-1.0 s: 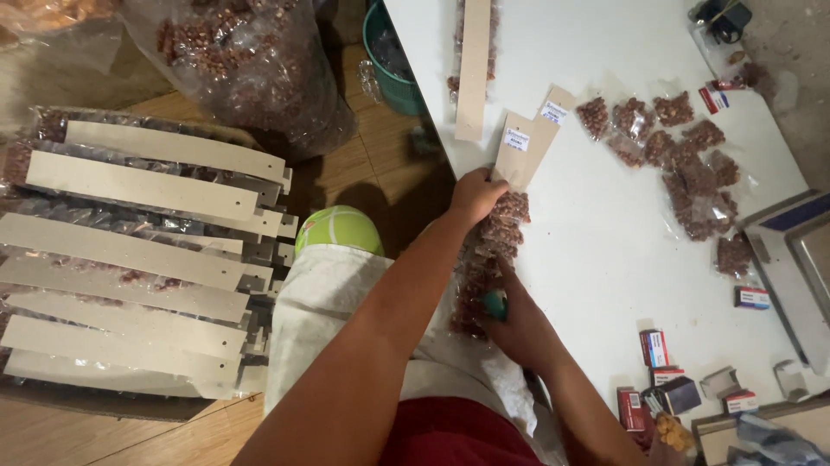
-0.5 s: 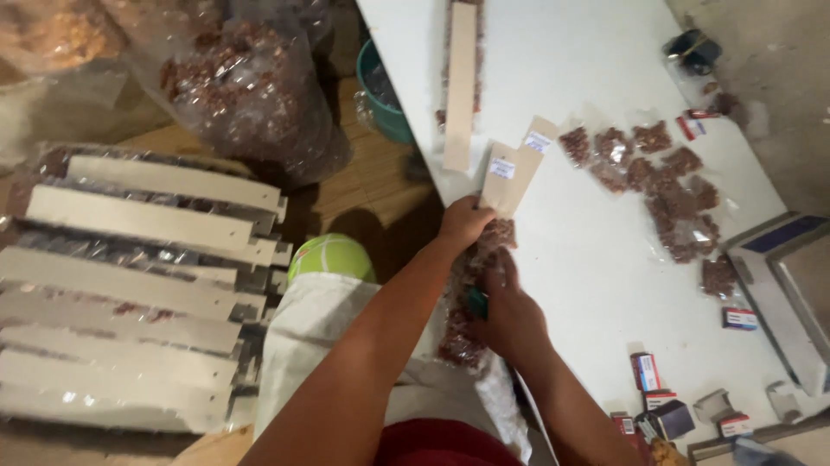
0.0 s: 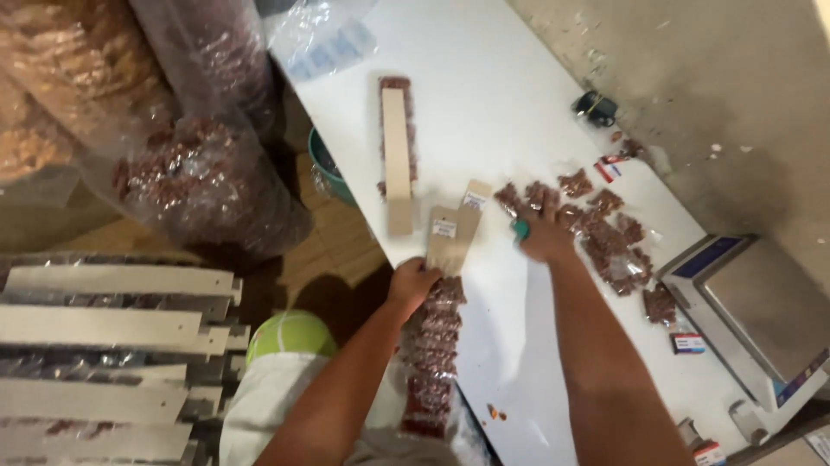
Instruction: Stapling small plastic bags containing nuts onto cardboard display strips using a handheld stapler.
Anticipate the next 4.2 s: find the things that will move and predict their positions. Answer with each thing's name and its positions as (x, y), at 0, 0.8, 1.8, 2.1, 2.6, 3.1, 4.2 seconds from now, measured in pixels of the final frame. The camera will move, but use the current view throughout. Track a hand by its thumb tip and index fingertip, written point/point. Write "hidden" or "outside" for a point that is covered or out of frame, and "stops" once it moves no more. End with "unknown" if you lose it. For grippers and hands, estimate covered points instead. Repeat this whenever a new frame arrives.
teal handheld stapler: (520, 229) (541, 312) (493, 293) (501, 291) (492, 288) (554, 302) (507, 280)
labeled cardboard strip with nut bags: (436, 317) (440, 341) (443, 343) (442, 345) (447, 360) (438, 349) (443, 356)
small bag of nuts: (538, 195) (524, 286) (524, 286) (524, 286) (524, 286) (526, 287) (452, 338)
small bag of nuts: (532, 214) (532, 295) (447, 327) (455, 335) (458, 345) (444, 329) (454, 344)
small bag of nuts: (568, 217) (580, 299) (570, 307) stops
left hand: (442, 274)/(435, 274) (448, 292)/(444, 293) (438, 284)/(449, 287) (450, 298)/(459, 290) (456, 318)/(464, 297) (447, 289)/(439, 292) (453, 298)/(465, 278)
right hand: (523, 239)/(515, 199) (533, 323)/(542, 298) (470, 301)/(478, 287) (466, 293)/(479, 283) (532, 258)/(511, 250) (543, 308)/(558, 290) (542, 241)/(513, 255)

